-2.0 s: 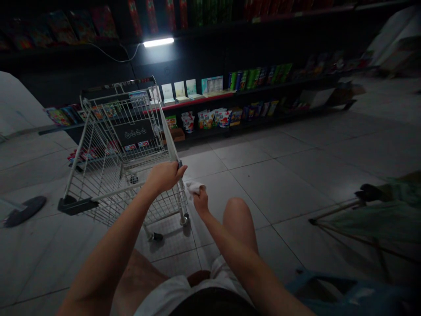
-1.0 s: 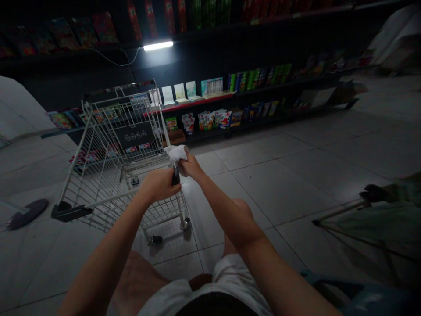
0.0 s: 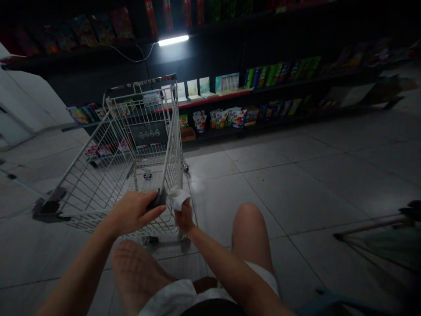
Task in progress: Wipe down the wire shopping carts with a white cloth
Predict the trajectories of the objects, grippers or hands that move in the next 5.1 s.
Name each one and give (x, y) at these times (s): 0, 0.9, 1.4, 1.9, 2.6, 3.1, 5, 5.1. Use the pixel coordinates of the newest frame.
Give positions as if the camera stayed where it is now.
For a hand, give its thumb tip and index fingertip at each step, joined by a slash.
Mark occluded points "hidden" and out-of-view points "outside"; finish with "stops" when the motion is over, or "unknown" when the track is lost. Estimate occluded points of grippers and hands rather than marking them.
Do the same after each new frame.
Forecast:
wire shopping cart: (130, 167) (131, 168) (125, 168) (127, 167) (126, 167) (123, 168) (146, 161) (145, 159)
white cloth: (178, 198) (177, 225) (168, 243) (169, 205) (171, 153) (149, 166) hidden (166, 205)
left hand: (164, 206)/(151, 211) (156, 192)/(148, 202) (153, 193)/(145, 202) (153, 193)/(145, 203) (153, 196)/(145, 204) (153, 208)/(145, 207) (131, 190)/(125, 196) (131, 190)/(125, 196)
right hand: (174, 203)/(169, 195) (175, 234)/(170, 227) (170, 233)/(168, 229) unknown

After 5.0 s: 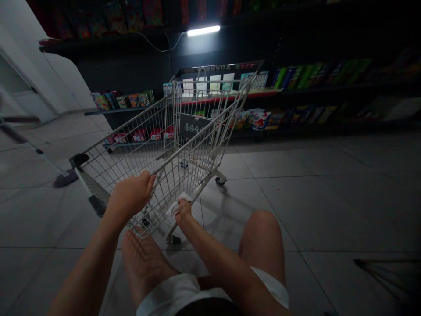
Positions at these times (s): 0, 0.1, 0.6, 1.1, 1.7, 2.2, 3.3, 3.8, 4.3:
wire shopping cart: (170, 151) (170, 149) (173, 152) (174, 152) (173, 155) (173, 158) (156, 150) (157, 152) (166, 149)
white cloth: hidden (179, 198) (182, 178) (175, 183) (184, 171) (157, 130) (132, 192) (130, 197) (149, 178)
left hand: (153, 177)/(146, 183) (153, 177)/(146, 183) (150, 179)/(142, 185) (144, 178)/(137, 185) (140, 176)/(133, 185) (130, 189)/(117, 199) (91, 195)/(98, 167) (90, 201)/(95, 163) (133, 190)/(114, 162)

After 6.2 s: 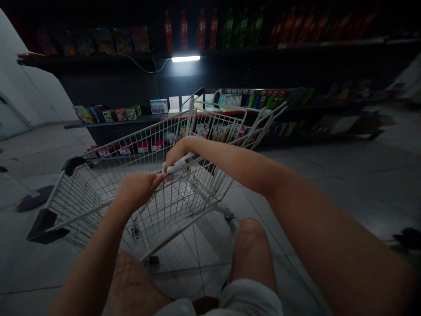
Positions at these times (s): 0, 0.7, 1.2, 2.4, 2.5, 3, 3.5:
wire shopping cart: (161, 180) (163, 179) (161, 173) (164, 167) stops
white cloth: hidden (179, 166) (231, 151) (231, 155) (230, 158) (224, 189) (220, 192)
left hand: (168, 177)/(156, 187) (161, 179)/(148, 193) (161, 177)/(152, 186) (187, 162)/(177, 172) stops

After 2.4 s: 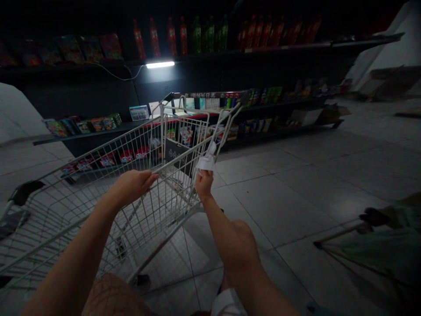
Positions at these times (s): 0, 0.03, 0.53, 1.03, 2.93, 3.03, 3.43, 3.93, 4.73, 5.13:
wire shopping cart: (132, 184) (132, 185) (131, 186) (131, 187) (131, 188) (131, 189) (131, 188) (129, 192) (124, 195) (121, 195)
white cloth: (207, 161) (207, 163) (205, 195) (201, 198) (175, 204) (175, 205) (170, 205) (156, 226) (175, 204) (187, 175)
left hand: (157, 176)/(148, 187) (156, 176)/(148, 187) (156, 177)/(147, 187) (157, 176)/(148, 187) (156, 176)/(149, 186) (156, 176)/(149, 186) (156, 176)/(149, 186) (155, 175)/(148, 189) (152, 177)/(146, 189) (147, 182)/(135, 187)
right hand: (200, 172)/(196, 166) (198, 176)/(194, 170) (203, 201)/(198, 193) (197, 201)/(194, 194) (170, 203)/(173, 202) (170, 206)/(173, 202) (164, 213)/(165, 205) (150, 229)/(146, 222) (169, 213)/(164, 205) (182, 185)/(178, 178)

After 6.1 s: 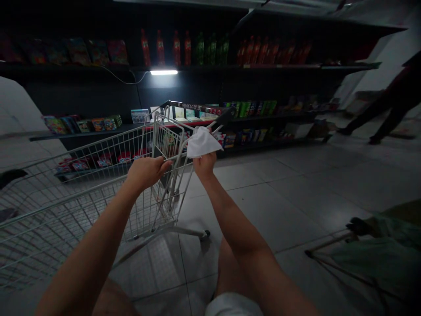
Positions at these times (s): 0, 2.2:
wire shopping cart: (115, 186) (107, 191)
white cloth: (203, 143) (169, 218)
left hand: (171, 162)/(159, 168) (157, 167)/(146, 174)
right hand: (193, 151)/(190, 143) (165, 220)/(162, 219)

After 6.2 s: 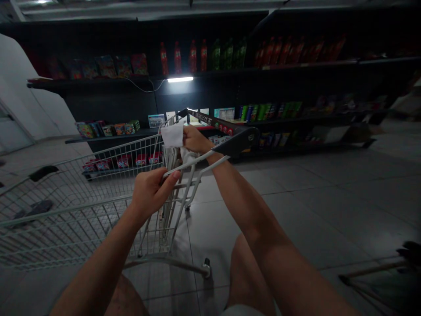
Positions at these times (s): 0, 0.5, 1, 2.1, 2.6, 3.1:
wire shopping cart: (125, 193) (124, 194) (126, 188) (135, 174) (134, 175) (131, 185)
white cloth: (174, 137) (171, 142) hidden (145, 203) (144, 197) (215, 129)
left hand: (177, 173)/(165, 191) (172, 177)/(159, 195) (141, 177)/(142, 194) (84, 220)/(131, 189) (94, 218)/(133, 187) (117, 184)/(142, 166)
right hand: (167, 137)/(165, 136) (168, 143)/(170, 148) unknown

